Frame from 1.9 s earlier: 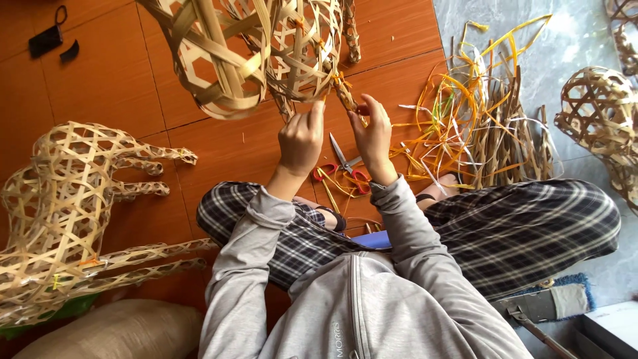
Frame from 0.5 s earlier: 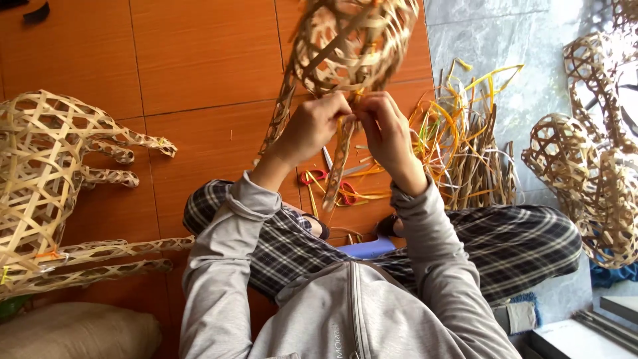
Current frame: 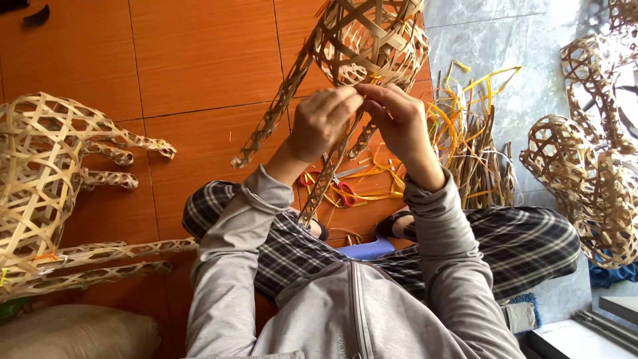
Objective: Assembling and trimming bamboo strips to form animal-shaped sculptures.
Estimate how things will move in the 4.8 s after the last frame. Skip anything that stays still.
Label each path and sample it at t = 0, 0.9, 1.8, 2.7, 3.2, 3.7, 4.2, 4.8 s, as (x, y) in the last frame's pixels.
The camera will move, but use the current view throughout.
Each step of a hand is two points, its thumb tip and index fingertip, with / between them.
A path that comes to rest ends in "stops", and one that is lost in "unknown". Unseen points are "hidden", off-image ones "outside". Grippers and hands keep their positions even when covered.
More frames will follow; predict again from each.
woven bamboo animal sculpture: (367, 45) (321, 64) (347, 59) (346, 58) (351, 60) (358, 60) (361, 64) (358, 70)
long yellow tying strip: (371, 84) (350, 61) (353, 91) (362, 82) (365, 85) (370, 86) (375, 88) (377, 105)
left hand: (357, 102)/(360, 97) (340, 113)/(344, 112) (344, 117)/(339, 113) (357, 118)/(359, 111) (353, 112)/(348, 85) (352, 113)/(347, 82) (358, 121)/(350, 90) (303, 121)/(298, 118)
right hand: (366, 104)/(363, 87) (368, 95)/(373, 96) (354, 138)/(360, 133) (365, 113)/(364, 106) (362, 127)/(359, 111) (363, 120)/(363, 114) (362, 121)/(363, 119) (372, 132)/(373, 121)

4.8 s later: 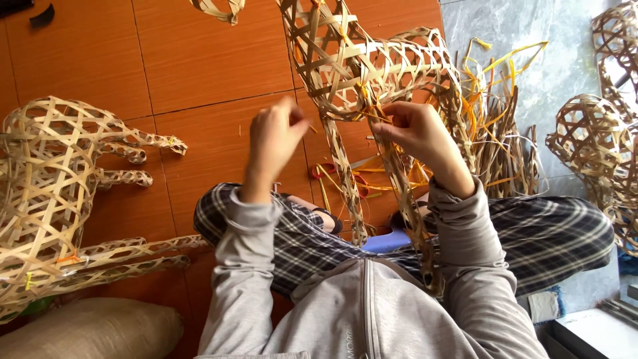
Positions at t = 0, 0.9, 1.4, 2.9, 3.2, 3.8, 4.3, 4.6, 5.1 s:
woven bamboo animal sculpture: (359, 68) (319, 60) (307, 24) stops
red-handled scissors: (346, 174) (346, 174) (346, 174) (432, 128) (400, 142) (391, 135) (414, 136) (411, 134) (468, 150)
long yellow tying strip: (375, 112) (341, 92) (328, 84) (367, 89) stops
left hand: (306, 120)/(301, 116) (300, 87)/(292, 67) (357, 106)/(357, 98) (354, 121)/(349, 103) (385, 154)/(391, 142) (379, 148)/(385, 134) (398, 161)/(406, 129) (387, 147)/(392, 136) (374, 143)/(373, 132)
right hand: (376, 128)/(377, 117) (369, 82)/(376, 72) (342, 138)/(344, 138) (433, 154)/(462, 129) (412, 158)/(420, 142) (418, 155)/(420, 142) (408, 164)/(415, 143) (410, 165)/(424, 141) (439, 154)/(454, 151)

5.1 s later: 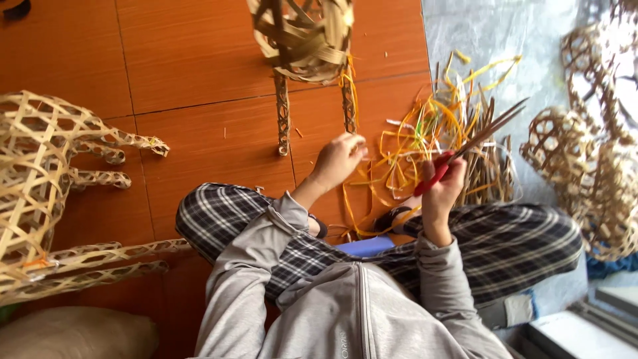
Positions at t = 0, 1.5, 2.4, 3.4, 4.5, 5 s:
red-handled scissors: (455, 158) (411, 147) (389, 103) (396, 131) stops
long yellow tying strip: (354, 95) (290, 110) (294, 122) (313, 181) (288, 138) (319, 114)
left hand: (364, 150)/(362, 140) (341, 98)/(344, 94) (354, 102)/(354, 103) (346, 146)/(345, 142) (325, 144)/(315, 146) (331, 147)/(323, 146)
right hand: (426, 161)/(440, 159) (406, 166)/(409, 146) (388, 123)/(390, 111) (356, 141)/(344, 149) (362, 131)/(361, 136) unknown

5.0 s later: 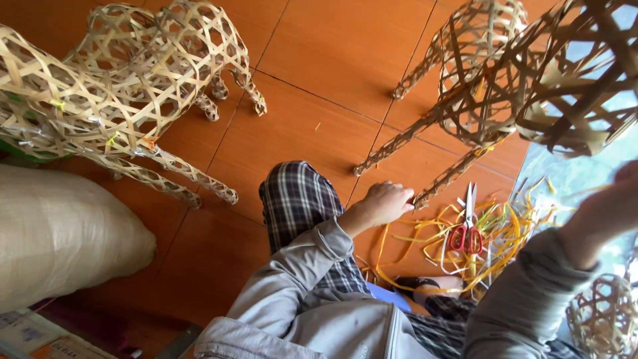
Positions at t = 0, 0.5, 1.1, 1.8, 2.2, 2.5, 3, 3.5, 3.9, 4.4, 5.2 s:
long yellow tying strip: (488, 199) (432, 206) (494, 249) (411, 186) (429, 190) (430, 186) (431, 197) (462, 162) (394, 163) (421, 202) (436, 225)
left hand: (412, 206)/(404, 200) (433, 212)/(430, 208) (384, 150)/(386, 156) (418, 196)/(417, 196) (420, 182)/(419, 184) (414, 169)/(414, 171) (413, 169)/(413, 170) (410, 169)/(410, 170) (408, 168)/(408, 168) (414, 169)/(413, 172) (407, 123)/(405, 122)

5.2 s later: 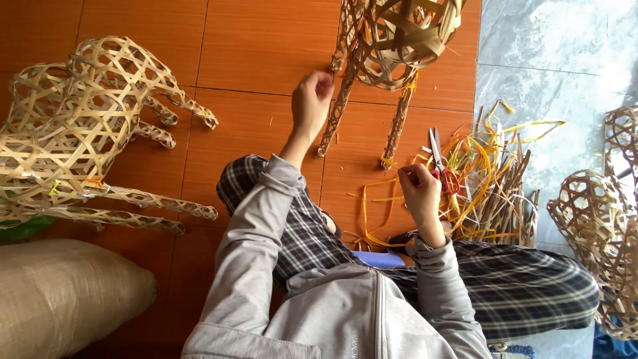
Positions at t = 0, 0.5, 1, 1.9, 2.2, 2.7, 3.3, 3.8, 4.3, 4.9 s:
woven bamboo animal sculpture: (394, 42) (394, 42) (398, 28) (400, 72) (402, 72) (408, 51) (428, 37) (427, 38) (427, 42) (424, 43)
long yellow tying strip: (393, 172) (414, 159) (407, 165) (409, 172) (407, 168) (404, 122) (385, 87) (383, 86) (384, 85) (382, 91)
left hand: (333, 84)/(331, 84) (334, 85)/(332, 78) (350, 87)/(349, 78) (356, 95)/(358, 76) (361, 91)/(355, 76) (352, 108)/(345, 106) (378, 94)/(388, 92) (373, 87)/(388, 76) (380, 85)/(387, 83) (375, 84)/(389, 83)
right hand: (401, 171)/(404, 171) (420, 143)/(419, 133) (392, 110)/(404, 96) (404, 111)/(414, 100) (403, 111)/(413, 104) (410, 127)/(410, 115) (376, 93)/(377, 98) (377, 89)/(377, 83) (377, 92)/(378, 80) (376, 101)/(387, 72)

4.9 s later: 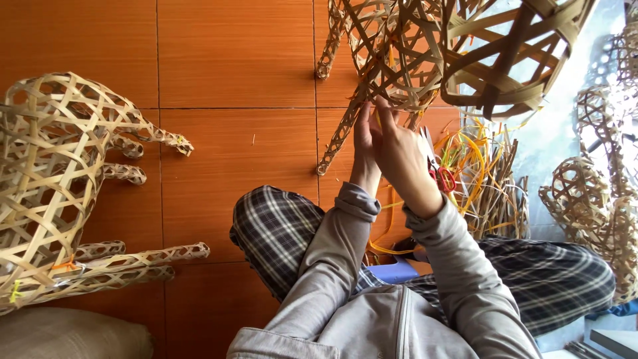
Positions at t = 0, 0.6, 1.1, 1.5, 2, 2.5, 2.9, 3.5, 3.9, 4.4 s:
woven bamboo animal sculpture: (414, 55) (400, 40) (400, 40) (398, 54) (399, 57) (399, 53) (398, 53) (404, 67) (409, 69) (418, 67)
long yellow tying strip: (377, 112) (388, 127) (384, 120) (383, 122) (383, 124) (385, 124) (382, 128) (393, 156) (400, 162) (414, 189)
left hand: (367, 103)/(380, 99) (359, 139)/(360, 137) (346, 119)/(340, 118) (347, 114)/(341, 113) (345, 117)/(343, 111) (345, 121)/(344, 113) (345, 122)/(344, 116) (353, 153)/(354, 146) (356, 144)/(364, 134) (380, 136)/(383, 129)
right hand: (374, 127)/(383, 95) (371, 136)/(363, 133) (371, 104)/(372, 102) (357, 98)/(358, 98) (359, 99)/(356, 103) (358, 100)/(355, 104) (357, 105)/(353, 109) (360, 137)/(356, 143) (373, 147)/(376, 141) (394, 149)/(398, 145)

